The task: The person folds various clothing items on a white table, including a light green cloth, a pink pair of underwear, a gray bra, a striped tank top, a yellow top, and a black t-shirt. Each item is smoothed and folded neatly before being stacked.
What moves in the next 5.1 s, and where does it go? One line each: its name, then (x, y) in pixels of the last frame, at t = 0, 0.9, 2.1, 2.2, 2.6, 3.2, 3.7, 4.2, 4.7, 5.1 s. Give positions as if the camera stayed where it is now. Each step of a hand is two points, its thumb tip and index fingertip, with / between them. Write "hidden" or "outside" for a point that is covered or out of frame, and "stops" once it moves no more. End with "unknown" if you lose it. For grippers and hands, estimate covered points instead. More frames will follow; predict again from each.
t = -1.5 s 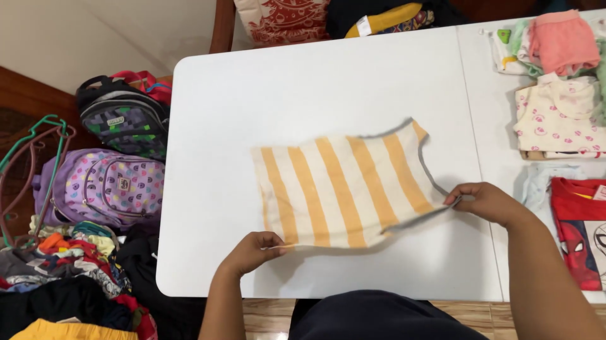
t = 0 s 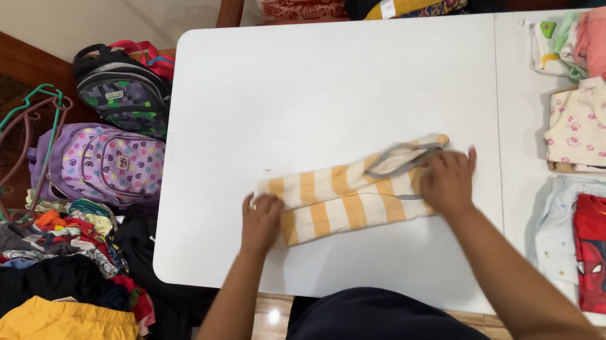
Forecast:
yellow and white striped tank top: (348, 198) (354, 198) (358, 201) (359, 204) (315, 216) (306, 215) (317, 215) (335, 206) (346, 204) (420, 230)
left hand: (274, 211)/(280, 204) (320, 198)/(323, 196) (368, 215)/(357, 186) (359, 214)/(350, 186) (288, 199)/(306, 197) (309, 216)/(296, 194) (301, 201)/(279, 181) (348, 219)/(338, 192) (334, 219)/(318, 215) (395, 228)/(370, 193)
right hand: (428, 173)/(425, 167) (451, 160)/(448, 155) (422, 169)/(437, 158) (413, 169)/(425, 151) (320, 225)/(318, 205) (304, 217)/(299, 194) (347, 192)/(351, 175) (368, 223)/(374, 201) (369, 214)/(385, 202) (440, 229)/(440, 201)

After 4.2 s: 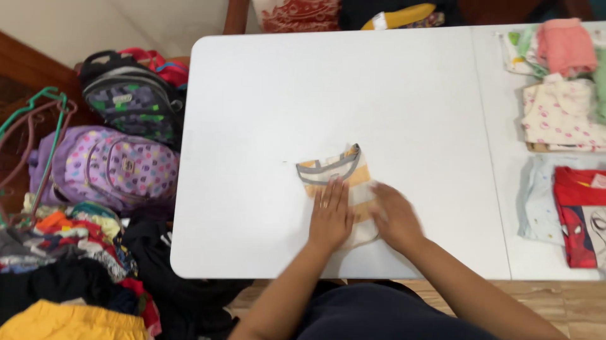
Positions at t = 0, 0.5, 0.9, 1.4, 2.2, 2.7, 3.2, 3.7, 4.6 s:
yellow and white striped tank top: (341, 194) (349, 194) (421, 211) outside outside hidden hidden hidden hidden
yellow ruffled shorts: (76, 323) (76, 323) (76, 323) (76, 323) (76, 323) (76, 323) (76, 323) outside outside
left hand: (351, 209)/(340, 183) (337, 211)/(321, 209) (397, 213)/(370, 183) outside (507, 218)/(478, 191) (345, 263)/(319, 251) (203, 332)/(182, 334) outside outside
right hand: (372, 210)/(375, 190) (370, 205)/(383, 193) (438, 212)/(435, 186) outside (521, 206)/(517, 180) (357, 267)/(340, 253) (211, 317)/(190, 311) (139, 307)/(143, 302) outside

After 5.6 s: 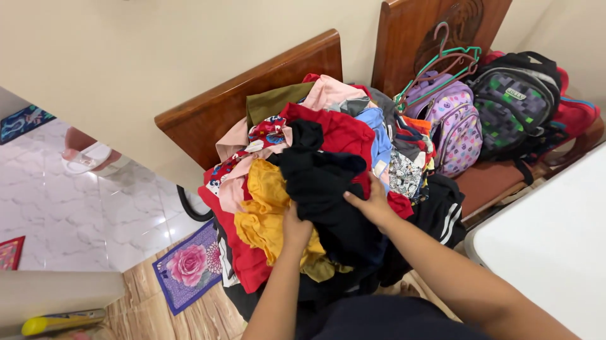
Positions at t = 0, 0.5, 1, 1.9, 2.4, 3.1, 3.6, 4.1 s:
yellow ruffled shorts: (268, 212) (258, 218) (372, 217) outside outside outside outside outside
black garment with white YORK lettering: (327, 194) (302, 198) (327, 177) outside outside stops
bundle of navy, red and light blue clothes: (346, 146) (330, 148) (394, 118) outside outside stops
left hand: (312, 209)/(302, 194) (295, 210)/(292, 200) (370, 155)/(375, 149) outside (598, 203)/(604, 186) outside outside outside
right hand: (345, 194)/(365, 168) (318, 208)/(323, 196) (424, 188)/(417, 152) outside outside outside outside outside

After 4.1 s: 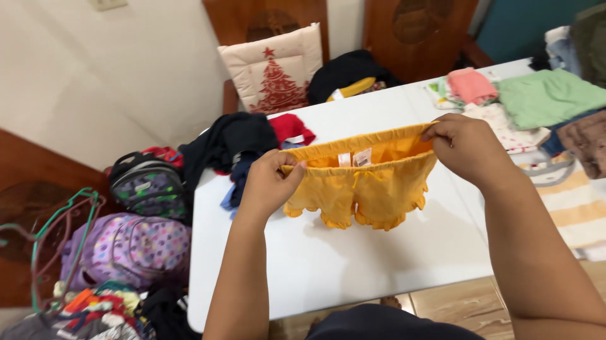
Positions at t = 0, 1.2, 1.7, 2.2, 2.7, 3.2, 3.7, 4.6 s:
yellow ruffled shorts: (360, 179) (428, 173) (412, 167) (397, 180) (401, 192) (393, 204) (395, 187) (394, 191)
left hand: (305, 164)/(296, 168) (372, 175)/(371, 167) (388, 95)/(394, 57) (411, 243)/(403, 222) (404, 211)/(401, 213) (355, 155)/(338, 151) (387, 198)/(372, 181) (365, 260)/(368, 255)
right hand: (440, 140)/(428, 136) (518, 137)/(503, 138) (471, 189)/(466, 176) (454, 224)/(444, 203) (425, 187)/(417, 181) (408, 161)/(409, 146) (393, 197)/(390, 178) (449, 236)/(438, 229)

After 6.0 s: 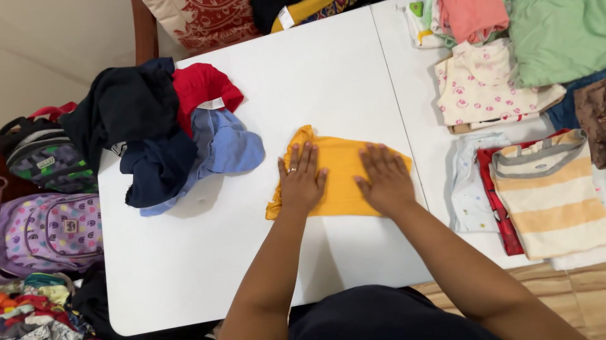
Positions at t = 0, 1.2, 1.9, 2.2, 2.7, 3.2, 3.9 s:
yellow ruffled shorts: (341, 177) (353, 159) (341, 177) (338, 179) (339, 178) (338, 178) (350, 191)
left hand: (325, 170)/(312, 147) (321, 202)/(319, 186) (313, 182)/(302, 168) (314, 201)/(312, 186) (345, 192)/(329, 166) (313, 188)/(294, 176) (324, 187)/(305, 177)
right hand: (356, 181)/(362, 153) (383, 208)/(373, 195) (365, 176)/(372, 158) (367, 178)/(360, 154) (342, 177)/(339, 154) (359, 164)/(372, 137) (369, 176)/(398, 143)

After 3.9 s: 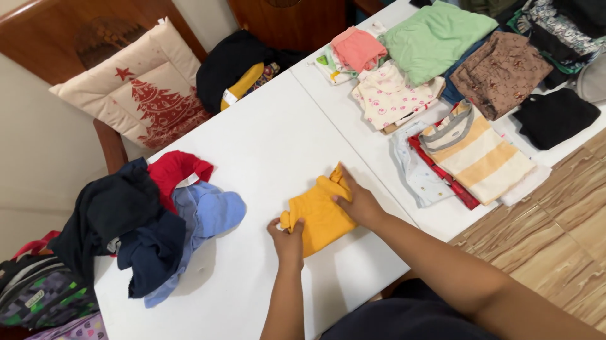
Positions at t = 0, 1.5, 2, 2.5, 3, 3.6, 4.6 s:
yellow ruffled shorts: (320, 212) (522, 69) (522, 74) (527, 90) hidden hidden hidden
black garment with white YORK lettering: (106, 210) (106, 210) (106, 210) (106, 210) (106, 210) (104, 237) (293, 191)
left hand: (300, 220)/(282, 218) (504, 110)/(477, 80) (501, 112)/(480, 78) (371, 180)/(339, 170) (259, 226)/(231, 218) (97, 222)/(90, 215) (246, 126)/(217, 110)
right hand: (334, 197)/(348, 163) (493, 68)/(481, 57) (487, 70)/(481, 53) (401, 160)/(388, 143) (280, 232)/(266, 220) (202, 241)/(190, 212) (353, 181)/(346, 175)

